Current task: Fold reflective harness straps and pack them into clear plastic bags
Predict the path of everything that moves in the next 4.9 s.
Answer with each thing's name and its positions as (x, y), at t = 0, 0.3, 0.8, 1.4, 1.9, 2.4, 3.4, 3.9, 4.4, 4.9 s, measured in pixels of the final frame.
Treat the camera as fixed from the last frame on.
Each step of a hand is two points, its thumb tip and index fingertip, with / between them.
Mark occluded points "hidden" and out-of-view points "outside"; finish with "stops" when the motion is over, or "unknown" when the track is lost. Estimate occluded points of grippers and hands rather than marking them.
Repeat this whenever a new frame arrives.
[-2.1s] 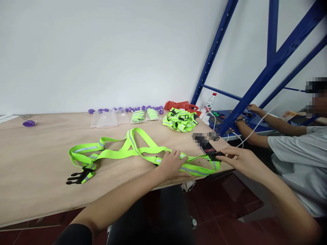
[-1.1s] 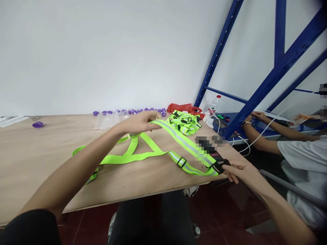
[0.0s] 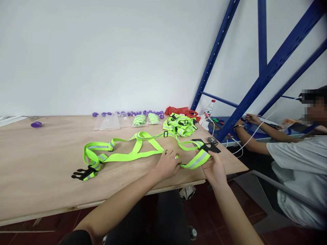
neon green reflective harness: (145, 151) (145, 152) (150, 152) (148, 157) (143, 156) (140, 157) (143, 155) (144, 156) stops
left hand: (180, 165)/(180, 164) (177, 158)/(174, 160) (151, 162)/(154, 161) (141, 158)/(130, 162) (169, 169)/(173, 167) (186, 181)/(183, 170) (139, 172)/(146, 168) (119, 167)/(119, 167) (115, 171)/(119, 169) (115, 157)/(120, 156)
right hand: (207, 150)/(206, 150) (207, 150)/(215, 155) (210, 149)/(218, 156) (210, 148)/(218, 156) (200, 155)/(206, 160) (197, 160)/(196, 160) (193, 169)/(192, 161) (162, 173)/(158, 161) (166, 170)/(162, 164) (166, 171)/(162, 166)

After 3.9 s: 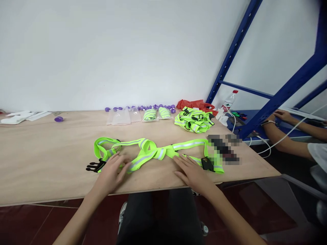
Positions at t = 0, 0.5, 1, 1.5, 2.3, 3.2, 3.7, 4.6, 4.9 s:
neon green reflective harness: (156, 152) (155, 153) (155, 155) (153, 152) (152, 158) (139, 160) (151, 161) (150, 159) (157, 155)
left hand: (131, 163)/(131, 163) (127, 166)/(131, 165) (127, 153)/(131, 151) (154, 165)/(159, 155) (113, 159)/(109, 145) (82, 156)/(76, 153) (112, 175)/(117, 169) (182, 186)/(180, 168) (184, 189)/(181, 170)
right hand: (175, 171)/(170, 158) (179, 169)/(174, 161) (179, 169)/(175, 163) (179, 169)/(175, 163) (180, 168)/(176, 163) (180, 168)/(177, 162) (180, 168)/(178, 160) (185, 139)/(187, 137) (225, 123)/(232, 122)

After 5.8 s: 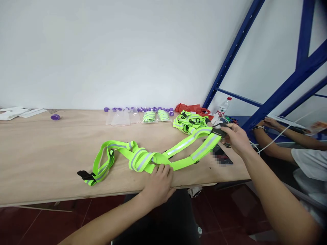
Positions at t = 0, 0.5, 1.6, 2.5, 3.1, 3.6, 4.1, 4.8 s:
neon green reflective harness: (153, 159) (158, 158) (151, 158) (155, 152) (154, 160) (155, 162) stops
left hand: (176, 188)/(174, 168) (168, 190)/(171, 168) (167, 186)/(168, 166) (123, 161)/(127, 151) (102, 145)/(96, 132) (145, 168)/(148, 163) (149, 169)/(150, 164) (144, 160)/(147, 157)

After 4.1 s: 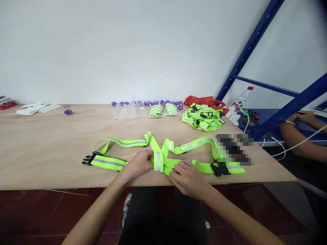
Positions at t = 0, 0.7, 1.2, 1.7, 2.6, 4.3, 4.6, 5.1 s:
neon green reflective harness: (162, 159) (162, 159) (163, 161) (164, 161) (165, 161) (165, 157) (166, 158) (170, 152)
left hand: (156, 165)/(157, 160) (152, 156)/(154, 153) (96, 154)/(83, 156) unknown
right hand: (171, 175)/(175, 179) (170, 171)/(165, 169) (171, 171)/(168, 171) (170, 170)/(168, 171) (148, 135)/(145, 136) unknown

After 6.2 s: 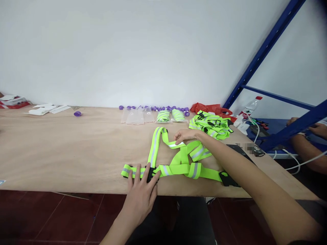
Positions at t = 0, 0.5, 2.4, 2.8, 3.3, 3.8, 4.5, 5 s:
neon green reflective harness: (181, 160) (178, 156) (190, 169) (187, 162) (184, 161) (182, 154) (177, 153) (161, 153)
left hand: (151, 184)/(160, 172) (150, 184)/(160, 174) (182, 183)/(180, 178) (176, 159)/(180, 161) (168, 154)/(169, 136) (152, 133)/(155, 116) (92, 86)/(126, 67) unknown
right hand: (174, 145)/(176, 144) (178, 132)/(176, 130) unknown

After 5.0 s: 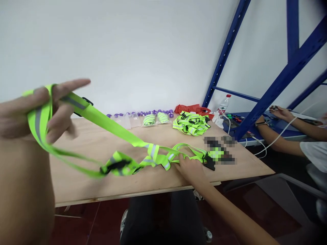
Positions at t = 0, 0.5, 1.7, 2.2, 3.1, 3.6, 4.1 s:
neon green reflective harness: (146, 154) (150, 153) (159, 160) (151, 156) (150, 135) (147, 146) (160, 148)
right hand: (177, 162)/(181, 158) (171, 159)/(181, 159) (185, 161)/(184, 162) (188, 164)/(185, 164) (200, 131)/(195, 130) (160, 120)/(163, 115) (180, 115)/(185, 125)

